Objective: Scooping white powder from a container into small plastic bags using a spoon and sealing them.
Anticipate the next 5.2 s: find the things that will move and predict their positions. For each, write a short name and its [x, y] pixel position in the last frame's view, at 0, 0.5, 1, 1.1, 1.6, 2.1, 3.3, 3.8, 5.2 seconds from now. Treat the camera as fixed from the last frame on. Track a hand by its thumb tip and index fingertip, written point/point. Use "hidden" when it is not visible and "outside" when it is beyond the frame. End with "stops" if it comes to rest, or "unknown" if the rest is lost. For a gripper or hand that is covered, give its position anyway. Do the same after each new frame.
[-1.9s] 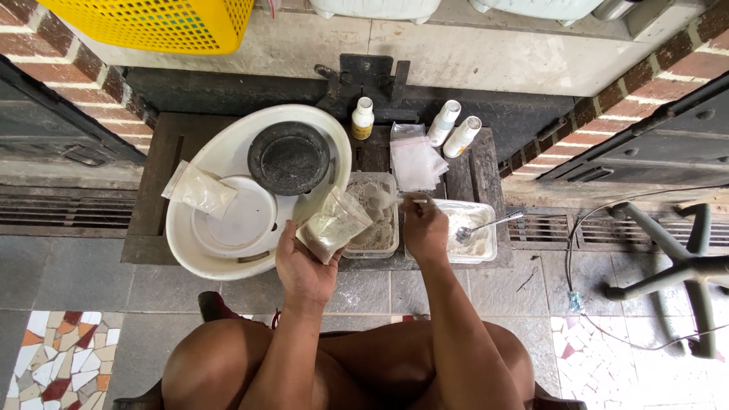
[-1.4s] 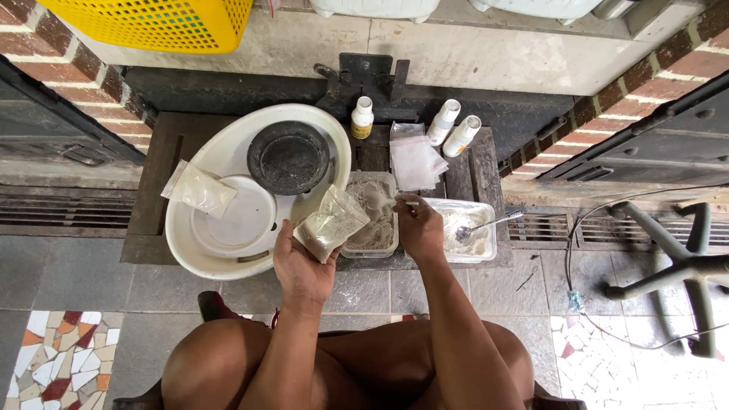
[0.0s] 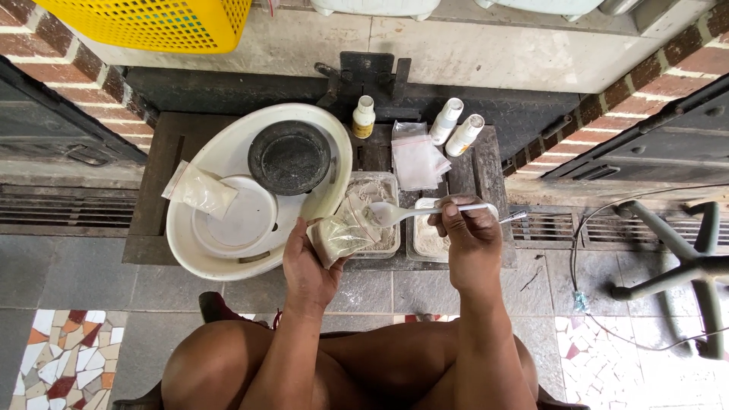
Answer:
small zip bag of white powder: [344, 232] [346, 233] [344, 232] [344, 232] [345, 231] [345, 234] [366, 218] [351, 219] [373, 233]
white plastic spoon: [424, 212] [408, 225] [412, 196] [400, 204] [379, 211] stops
left hand: [296, 216]/[326, 215] [296, 213]/[324, 218] [294, 220]/[319, 226] [291, 219]/[318, 223] [292, 217]/[318, 219] [294, 217]/[321, 222] [322, 223]/[329, 227] [328, 226]/[360, 225] [375, 245]/[366, 238]
right hand: [450, 204]/[439, 208] [419, 229]/[409, 230] [438, 199]/[427, 200] [405, 202]/[399, 197] [382, 240]/[377, 216] [376, 230]/[375, 217] [380, 216]/[384, 220] [366, 219]/[374, 222] [396, 214]/[400, 222]

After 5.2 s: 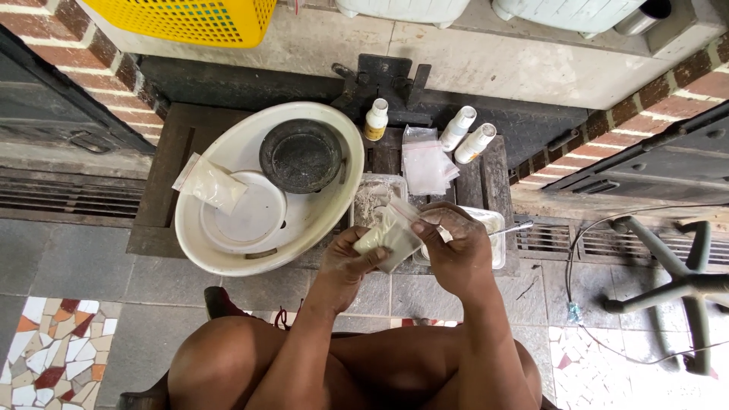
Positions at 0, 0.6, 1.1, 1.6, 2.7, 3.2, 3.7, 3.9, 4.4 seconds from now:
small zip bag of white powder: [390, 236] [390, 248] [384, 253] [382, 251] [289, 118] stops
left hand: [387, 247]/[377, 240] [393, 267]/[385, 260] [404, 272]/[402, 257] [382, 259]/[382, 250] [274, 99]/[275, 98] [282, 94]/[277, 91] [358, 165]/[398, 183] [334, 187]/[381, 186] [383, 224]/[372, 191]
right hand: [413, 218]/[416, 226] [408, 241]/[412, 244] [402, 255]/[404, 258] [393, 255]/[392, 251] [390, 227]/[387, 215] [396, 226]/[394, 216] [355, 234]/[362, 187] [381, 218]/[395, 188] [405, 210]/[408, 197]

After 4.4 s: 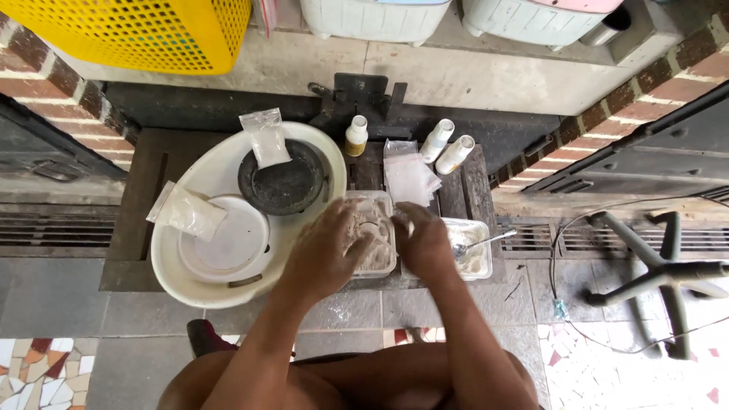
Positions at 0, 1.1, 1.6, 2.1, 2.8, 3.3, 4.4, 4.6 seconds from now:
clear zip bag with red strip: hidden hidden hidden [414, 166] [379, 227] [372, 240] stops
left hand: [371, 240]/[359, 207] [364, 260]/[348, 244] [367, 260]/[349, 252] [366, 259]/[348, 248] [387, 259]/[369, 206] [382, 250]/[361, 214] [379, 264]/[367, 228] [387, 272]/[374, 204]
right hand: [394, 222]/[396, 208] [406, 170]/[409, 146] [423, 162]/[427, 158] [417, 152]/[415, 146] [375, 239]/[388, 229] [373, 241]/[386, 232] [375, 244]/[375, 246] [378, 246]/[379, 250]

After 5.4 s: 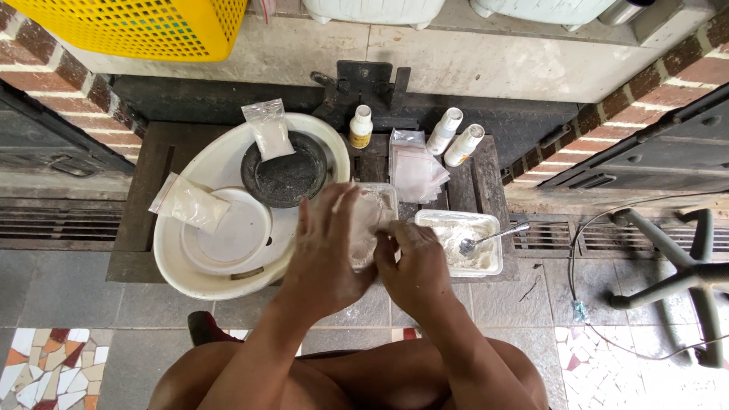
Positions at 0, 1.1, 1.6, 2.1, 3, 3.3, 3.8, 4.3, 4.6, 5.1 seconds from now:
clear zip bag with red strip: [364, 230] [347, 200] [367, 242] [373, 254] [364, 240] [361, 238] [335, 211] [331, 206] [327, 205] [320, 200]
left hand: [375, 259]/[361, 191] [365, 244]/[364, 254] [348, 250]/[367, 206] [369, 246]/[381, 227] [360, 266]/[364, 224] [366, 251]/[357, 215] [348, 225]/[338, 203] [352, 212]/[326, 200] [348, 209]/[323, 202] [341, 206]/[320, 196]
right hand: [382, 232]/[378, 232] [363, 263]/[355, 224] [356, 286]/[341, 255] [350, 293]/[350, 280] [372, 264]/[355, 256] [365, 256]/[353, 244] [418, 220]/[421, 198] [376, 271]/[381, 231] [370, 240]/[366, 229] [385, 204]/[382, 204]

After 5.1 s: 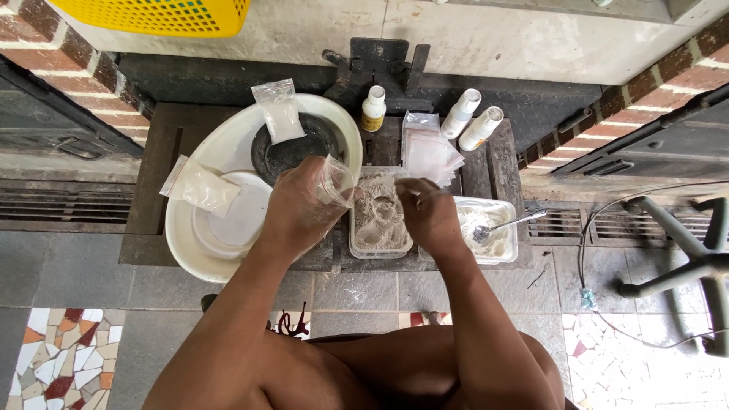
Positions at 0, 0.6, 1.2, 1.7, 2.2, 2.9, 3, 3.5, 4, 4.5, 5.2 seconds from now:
white plastic spoon: [395, 199] [401, 196] [404, 192] [435, 186] [426, 194] [391, 211] [390, 212] [414, 200] [398, 201] [400, 193] [396, 202]
clear zip bag with red strip: [335, 183] [339, 187] [348, 198] [350, 201] [356, 202] [372, 201] [373, 203] [362, 195] [350, 191] stops
left hand: [356, 190]/[335, 180] [359, 195]/[337, 180] [351, 214]/[340, 194] [355, 220]/[347, 193] [360, 220]/[353, 192] [376, 231]/[372, 195] [382, 234]/[375, 197] [365, 217]/[357, 187] [356, 213]/[347, 182] stops
right hand: [399, 188]/[395, 188] [408, 183]/[406, 184] [418, 184]/[410, 187] [460, 178]/[446, 184] [459, 183]/[444, 188] [391, 217]/[384, 219] [396, 213]/[386, 216] [440, 203]/[437, 204] [408, 193]/[403, 196] [411, 191]/[404, 190] [412, 204]/[396, 202]

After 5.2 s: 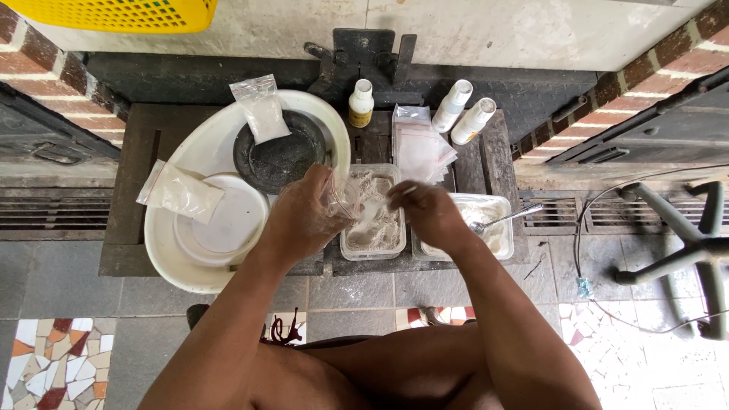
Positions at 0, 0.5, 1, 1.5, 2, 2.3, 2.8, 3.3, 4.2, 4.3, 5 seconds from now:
white plastic spoon: [385, 203] [396, 195] [396, 194] [398, 194] [399, 195] [397, 196] [398, 193] [411, 188] [411, 197] [419, 192] [422, 184]
clear zip bag with red strip: [338, 195] [341, 196] [358, 226] [373, 264] [374, 267] [374, 257] [341, 216] [332, 209] [331, 210] [331, 209] [329, 202]
left hand: [347, 217]/[335, 188] [348, 220]/[335, 188] [363, 245]/[355, 221] [372, 282]/[369, 255] [376, 289]/[370, 264] [376, 278]/[369, 255] [367, 224]/[354, 205] [355, 196]/[346, 194] [358, 193]/[351, 192] [355, 194]/[349, 191] [356, 197]/[334, 188]
right hand: [402, 203]/[386, 202] [411, 187]/[401, 191] [405, 190]/[399, 191] [409, 187]/[402, 186] [409, 189]/[402, 189] [408, 193]/[401, 195] [413, 189]/[400, 191] [429, 186]/[422, 186] [440, 183]/[433, 189] [451, 178]/[444, 182] [445, 174]/[436, 180]

